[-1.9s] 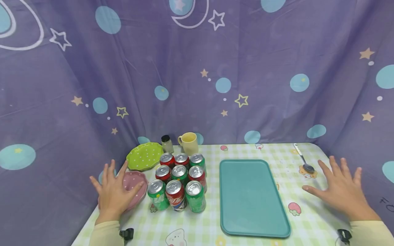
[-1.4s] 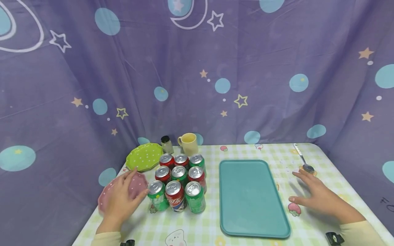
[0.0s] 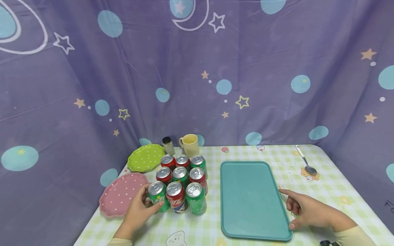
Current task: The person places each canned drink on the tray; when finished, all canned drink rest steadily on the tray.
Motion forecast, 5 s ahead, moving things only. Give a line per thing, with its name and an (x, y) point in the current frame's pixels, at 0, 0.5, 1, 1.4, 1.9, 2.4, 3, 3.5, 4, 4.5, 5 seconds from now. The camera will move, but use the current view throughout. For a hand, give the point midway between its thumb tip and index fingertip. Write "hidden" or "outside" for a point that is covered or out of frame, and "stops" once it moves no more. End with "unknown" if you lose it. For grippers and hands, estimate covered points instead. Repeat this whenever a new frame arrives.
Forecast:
green soda can: (159, 195) (147, 189) (150, 172) (191, 162) (237, 165) (251, 166) (256, 167) (261, 165) (264, 165) stops
left hand: (155, 194) (141, 187) (142, 171) (184, 161) (232, 161) (249, 162) (253, 162) (258, 160) (260, 159) (261, 159) (254, 157)

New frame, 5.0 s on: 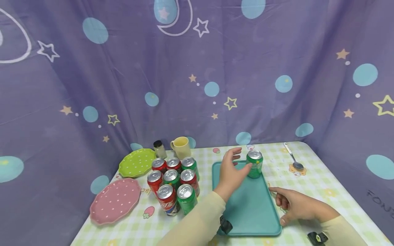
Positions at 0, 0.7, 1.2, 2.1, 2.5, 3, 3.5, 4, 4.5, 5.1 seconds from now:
red cola can with blue print: (168, 200) (168, 200) (168, 200) (167, 199) (166, 199) (167, 200) (156, 194) (154, 176) (195, 160) (229, 164)
left hand: (242, 155) (171, 176) (152, 185) (163, 197) (164, 198) (164, 198) (154, 191) (150, 174) (192, 157) (226, 160)

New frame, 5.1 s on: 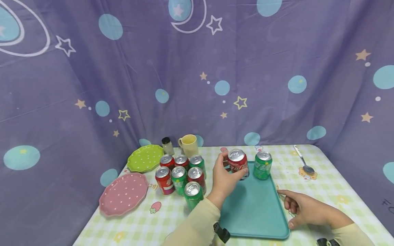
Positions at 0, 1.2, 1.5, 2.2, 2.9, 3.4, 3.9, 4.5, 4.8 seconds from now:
red cola can with blue print: (238, 164) (246, 163) stops
left hand: (235, 159) (242, 160) (243, 160) (242, 160) (222, 170) (184, 185) (189, 193) stops

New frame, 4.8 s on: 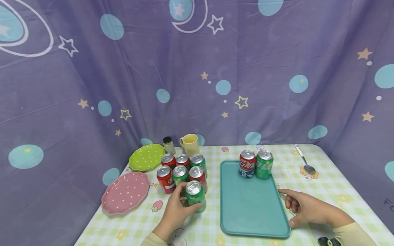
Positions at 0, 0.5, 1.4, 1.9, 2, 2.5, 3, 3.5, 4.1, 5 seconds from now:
green soda can: (196, 196) (194, 195) (209, 176) (225, 164) (227, 165) (231, 163) stops
left hand: (192, 193) (191, 193) (205, 173) (220, 160) (222, 160) (228, 160) (228, 160) (228, 160) (223, 153) (161, 166)

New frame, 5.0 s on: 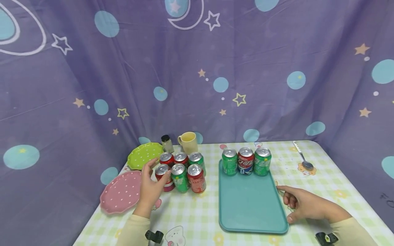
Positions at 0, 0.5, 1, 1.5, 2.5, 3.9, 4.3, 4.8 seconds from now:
red cola can with purple print: (164, 178) (164, 177) (164, 177) (164, 177) (157, 164) (248, 169) (260, 172) (265, 173)
left hand: (159, 165) (160, 172) (161, 175) (160, 176) (152, 163) (245, 167) (257, 170) (260, 170)

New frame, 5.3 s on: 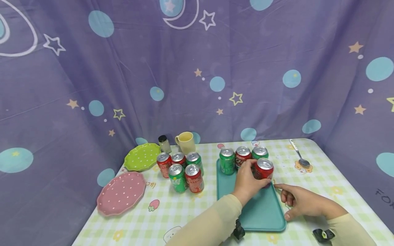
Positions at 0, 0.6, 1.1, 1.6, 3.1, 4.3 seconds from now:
green soda can: (177, 178) (177, 178) (177, 178) (177, 178) (176, 177) (176, 161)
left hand: (259, 170) (244, 165) (178, 158) (166, 171) (172, 177) (173, 163)

